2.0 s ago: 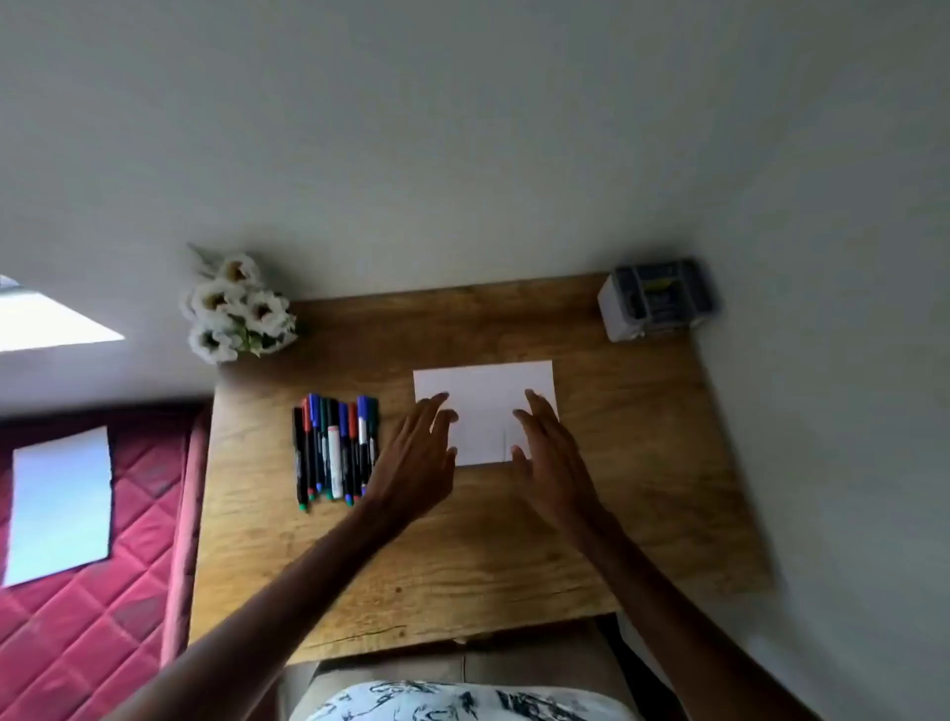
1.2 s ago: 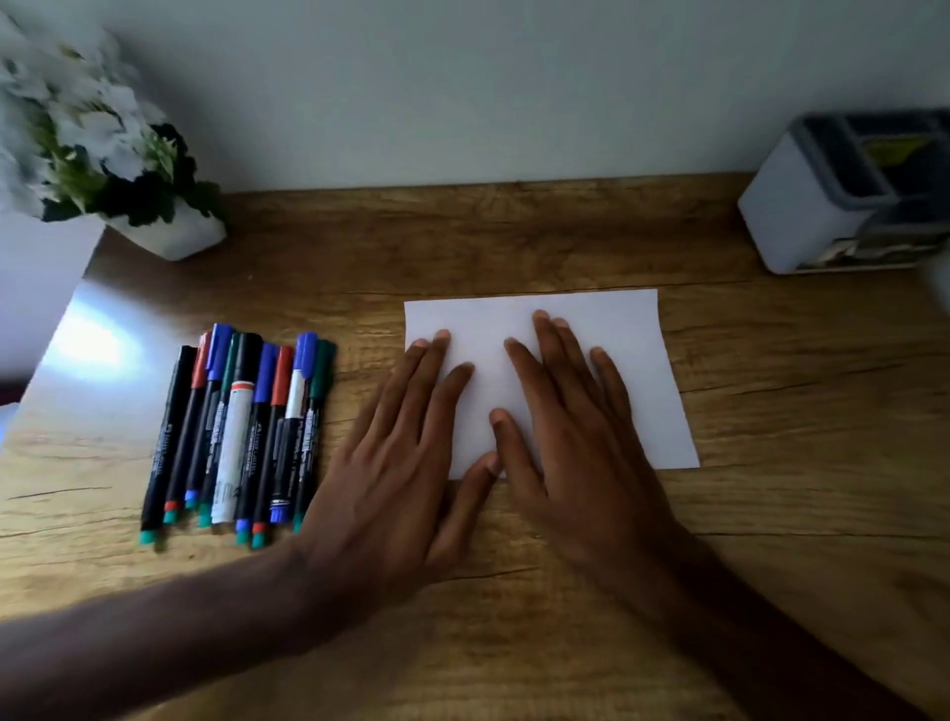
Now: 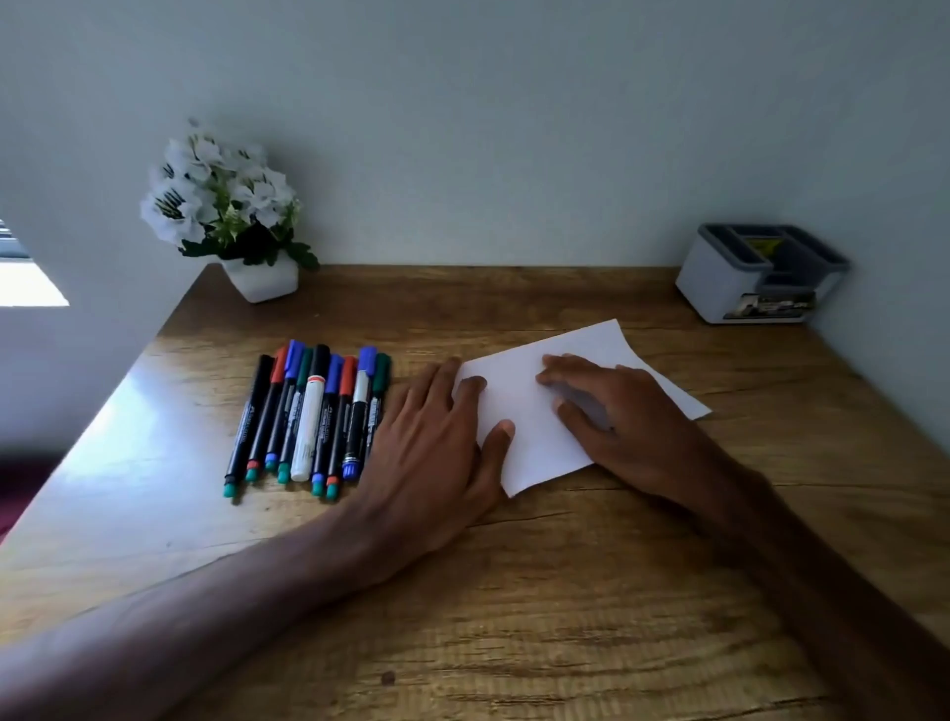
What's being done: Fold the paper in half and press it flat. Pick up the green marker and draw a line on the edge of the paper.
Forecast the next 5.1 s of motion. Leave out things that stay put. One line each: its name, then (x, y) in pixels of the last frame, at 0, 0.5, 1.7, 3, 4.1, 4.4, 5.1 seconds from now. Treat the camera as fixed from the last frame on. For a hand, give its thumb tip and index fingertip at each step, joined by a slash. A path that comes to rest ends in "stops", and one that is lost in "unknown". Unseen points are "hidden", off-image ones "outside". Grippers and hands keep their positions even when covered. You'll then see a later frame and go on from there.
white sheet of paper: (572, 401) (591, 413) (598, 422) stops
green marker: (376, 409) (376, 409) (376, 409) (567, 368) (518, 427) (526, 405) (603, 377)
green marker cap: (382, 370) (382, 370) (382, 370) (527, 353) (473, 410) (471, 398) (444, 413)
left hand: (514, 421)/(486, 372) (527, 458)/(498, 394) (327, 332)/(325, 347) (478, 440)/(502, 386) (456, 439)/(479, 369) (429, 432)/(468, 369) (445, 418)/(466, 387)
right hand: (555, 401)/(537, 367) (544, 408)/(536, 386) (356, 396)/(363, 387) (540, 363)/(535, 366) (472, 422)/(467, 395) (482, 406)/(483, 385) (551, 341)/(528, 362)

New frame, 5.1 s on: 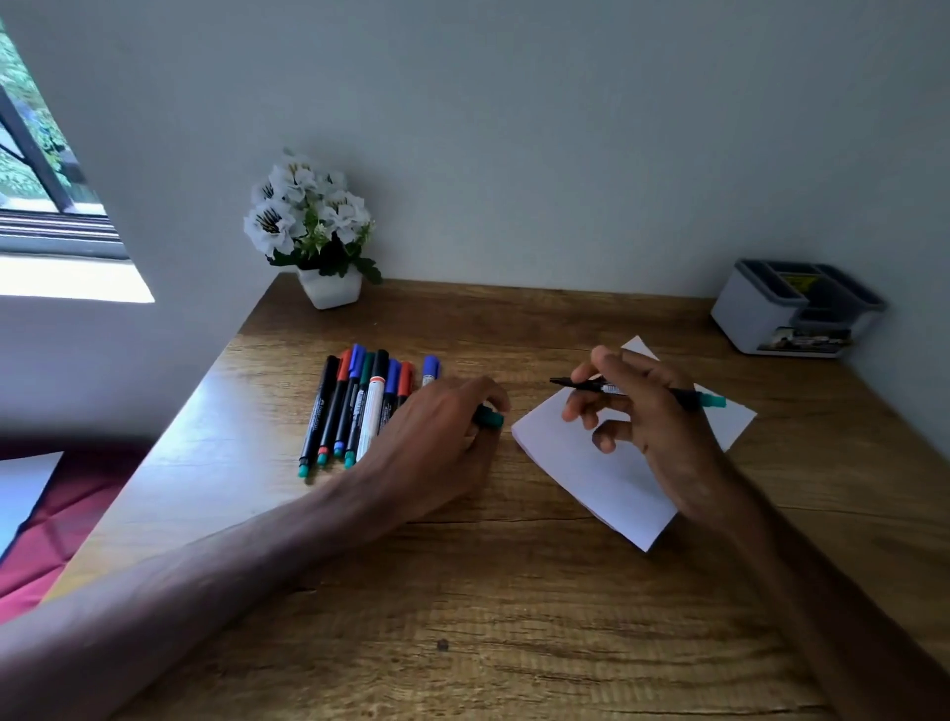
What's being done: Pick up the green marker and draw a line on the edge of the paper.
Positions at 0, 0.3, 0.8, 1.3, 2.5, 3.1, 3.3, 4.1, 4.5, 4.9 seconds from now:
green marker: (641, 392) (621, 406) (647, 433) (648, 444) (636, 458) (640, 456) (641, 453) (641, 446) (643, 445) (664, 429)
green marker cap: (488, 418) (504, 442) (508, 464) (511, 472) (502, 475) stops
left hand: (493, 421)/(513, 394) (515, 441)/(534, 414) (521, 467)/(548, 438) (535, 475)/(546, 464) (522, 488)/(540, 473) stops
right hand: (595, 357)/(572, 375) (576, 379)/(563, 379) (587, 428)/(576, 410) (572, 463)/(566, 462) (552, 485)/(550, 484) (554, 481)/(550, 476) (555, 478)/(553, 475) (558, 467)/(553, 467) (563, 463)/(559, 463) (583, 437)/(576, 439)

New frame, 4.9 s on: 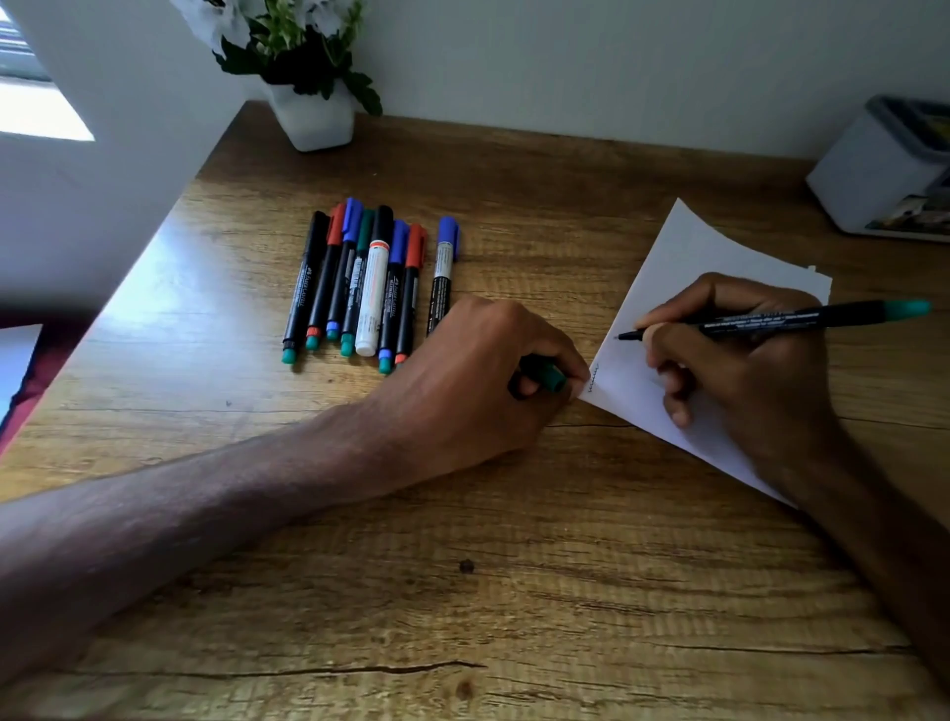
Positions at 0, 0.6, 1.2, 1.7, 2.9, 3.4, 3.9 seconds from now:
green marker: (775, 321) (784, 294) (757, 313) (740, 315) (675, 290) outside outside
green marker cap: (543, 375) (552, 297) (574, 312) (605, 315) (581, 259) outside outside
left hand: (565, 388)/(594, 368) (561, 310)/(587, 305) (555, 303)/(601, 315) (579, 319)/(619, 290) (616, 273)/(614, 271) (713, 280)/(730, 251) (701, 296)/(711, 278)
right hand: (648, 329)/(642, 331) (696, 280)/(672, 266) (676, 304)/(643, 287) (666, 313)/(658, 301) (654, 299)/(645, 254) outside outside

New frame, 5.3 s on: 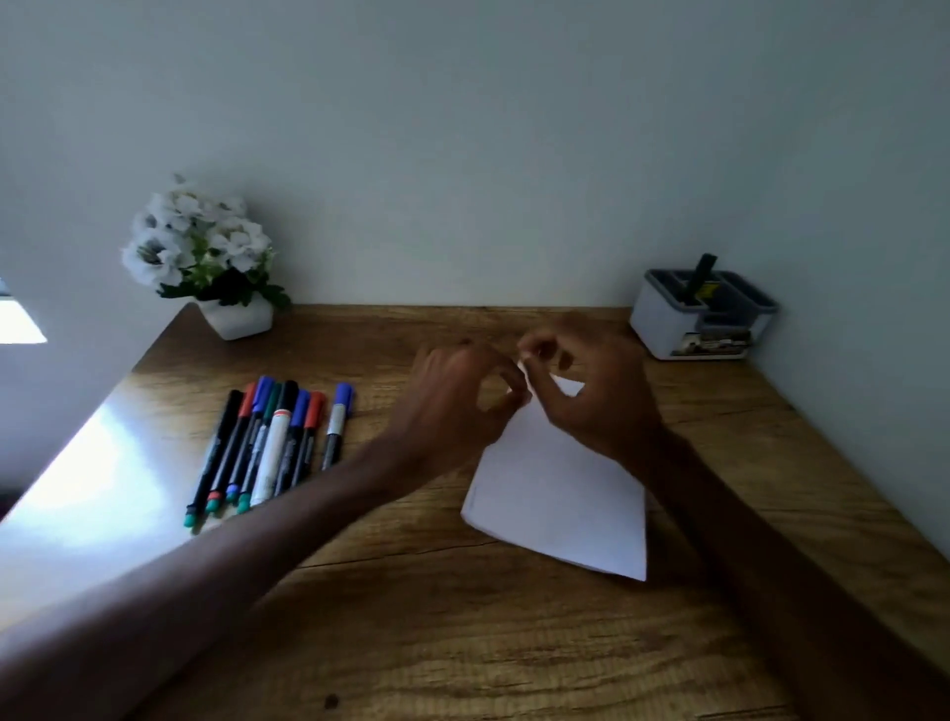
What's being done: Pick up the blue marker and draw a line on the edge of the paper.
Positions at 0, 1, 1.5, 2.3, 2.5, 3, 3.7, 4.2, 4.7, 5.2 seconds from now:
white sheet of paper: (564, 468) (564, 468) (564, 468) (564, 468) (564, 468) (564, 468) (564, 468) (564, 468) (563, 474) (534, 476)
blue marker with black and silver barrel: (334, 431) (352, 449) (401, 410) (521, 433) (495, 470) (490, 467) (533, 429) (446, 458) (522, 444) (555, 439)
blue marker cap: (343, 394) (366, 400) (433, 349) (482, 423) (454, 463) (454, 462) (432, 436) (428, 439) (428, 437) (441, 442)
left hand: (520, 396)/(525, 386) (372, 417)/(330, 435) (405, 392)/(396, 413) (459, 484)/(458, 419) (455, 488)/(463, 414) (440, 484)/(453, 413) (447, 447)/(426, 463) (470, 496)/(440, 467) (471, 501)/(443, 465) (482, 549)/(450, 458)
right hand: (533, 353)/(531, 348) (449, 432)/(443, 423) (448, 395)/(445, 391) (489, 435)/(474, 428) (455, 472)/(446, 449) (446, 478)/(439, 450) (536, 409)/(497, 403) (483, 466)/(467, 412) (488, 422)/(497, 407) (500, 433)/(505, 417)

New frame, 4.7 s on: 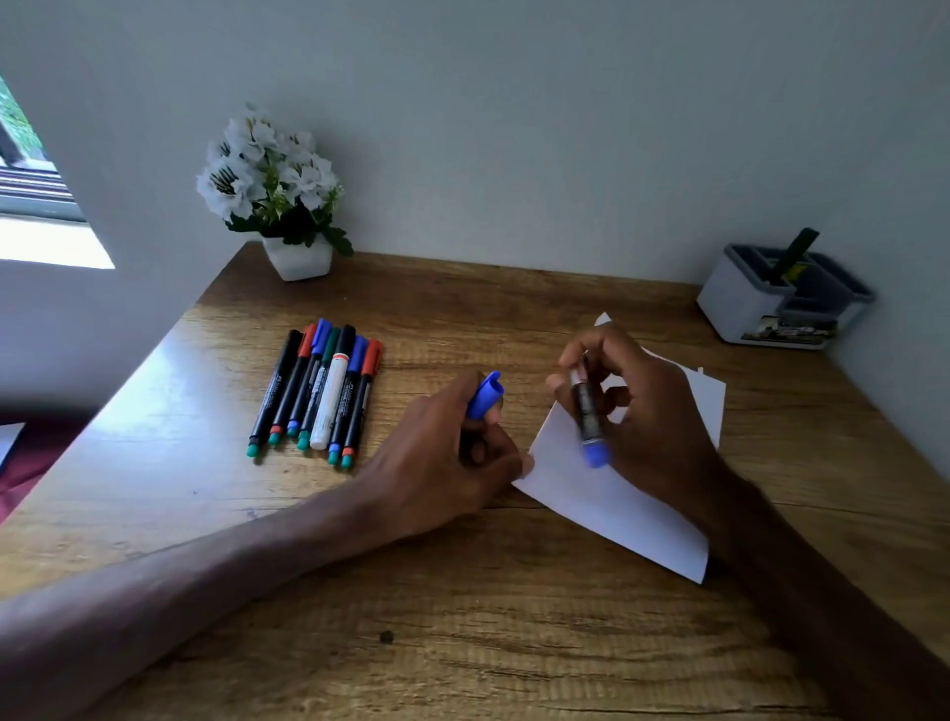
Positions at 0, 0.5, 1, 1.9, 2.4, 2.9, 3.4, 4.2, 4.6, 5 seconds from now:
white sheet of paper: (629, 446) (608, 443) stops
blue marker with black and silver barrel: (586, 412) (620, 410) (604, 427) (618, 446) (611, 452) (610, 447) (610, 430) (592, 426) (592, 419) (591, 414)
left hand: (529, 463)/(504, 424) (540, 512)/(512, 417) (534, 517)/(506, 401) (531, 528)/(500, 422) (529, 533)/(521, 401) (530, 530)/(521, 401) (530, 531)/(514, 404) stops
right hand: (553, 386)/(564, 370) (563, 399)/(569, 382) (551, 436)/(536, 422) (550, 476)/(545, 476) (544, 481)/(539, 479) (542, 473)/(538, 468) (551, 450)/(543, 430) (544, 464)/(535, 453) (544, 457)/(537, 448) (543, 447)/(538, 440)

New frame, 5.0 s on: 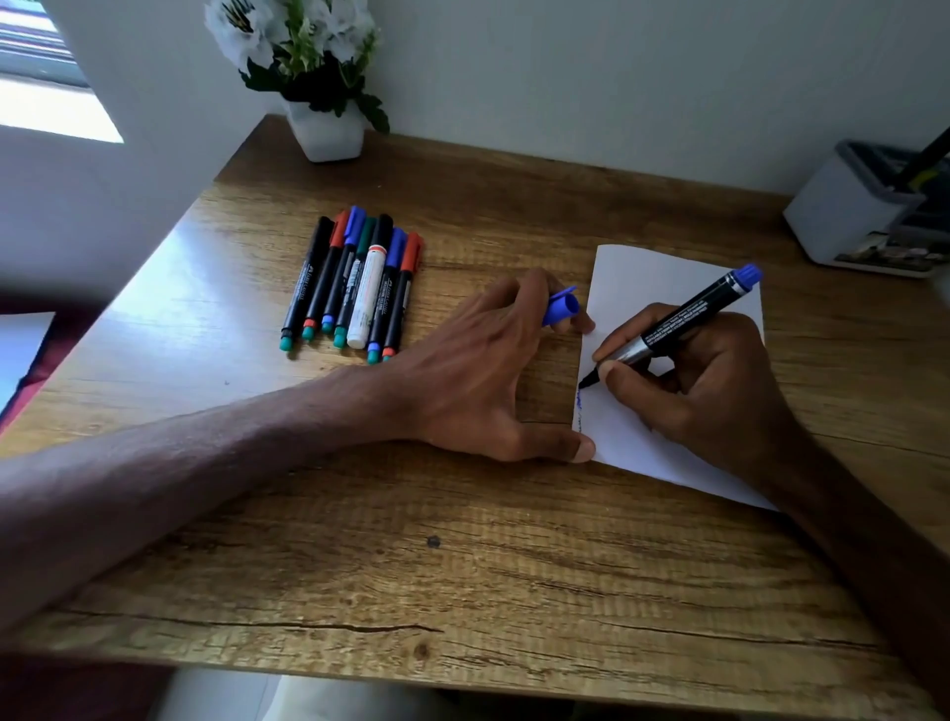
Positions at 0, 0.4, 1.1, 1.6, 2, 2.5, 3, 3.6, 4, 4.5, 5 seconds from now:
blue marker with black and silver barrel: (671, 327) (672, 320) (734, 283) (743, 282) (720, 294) (683, 304) (702, 288) (783, 253) outside outside outside
blue marker cap: (561, 306) (561, 307) (560, 307) (557, 292) (572, 305) (574, 312) (598, 289) (778, 213) outside outside outside
left hand: (590, 450)/(575, 313) (591, 449)/(571, 314) (594, 440)/(571, 321) (563, 308)/(564, 303) (579, 320)/(581, 294) (601, 322)/(594, 348) (624, 306)/(629, 304) (789, 242)/(779, 215) (741, 352)/(729, 316) stops
right hand: (608, 362)/(602, 354) (607, 361)/(603, 349) (657, 306)/(649, 294) (706, 272)/(676, 267) (672, 300)/(656, 284) (650, 322)/(640, 292) (681, 307)/(670, 272) (770, 264)/(766, 261) outside outside (935, 170)/outside

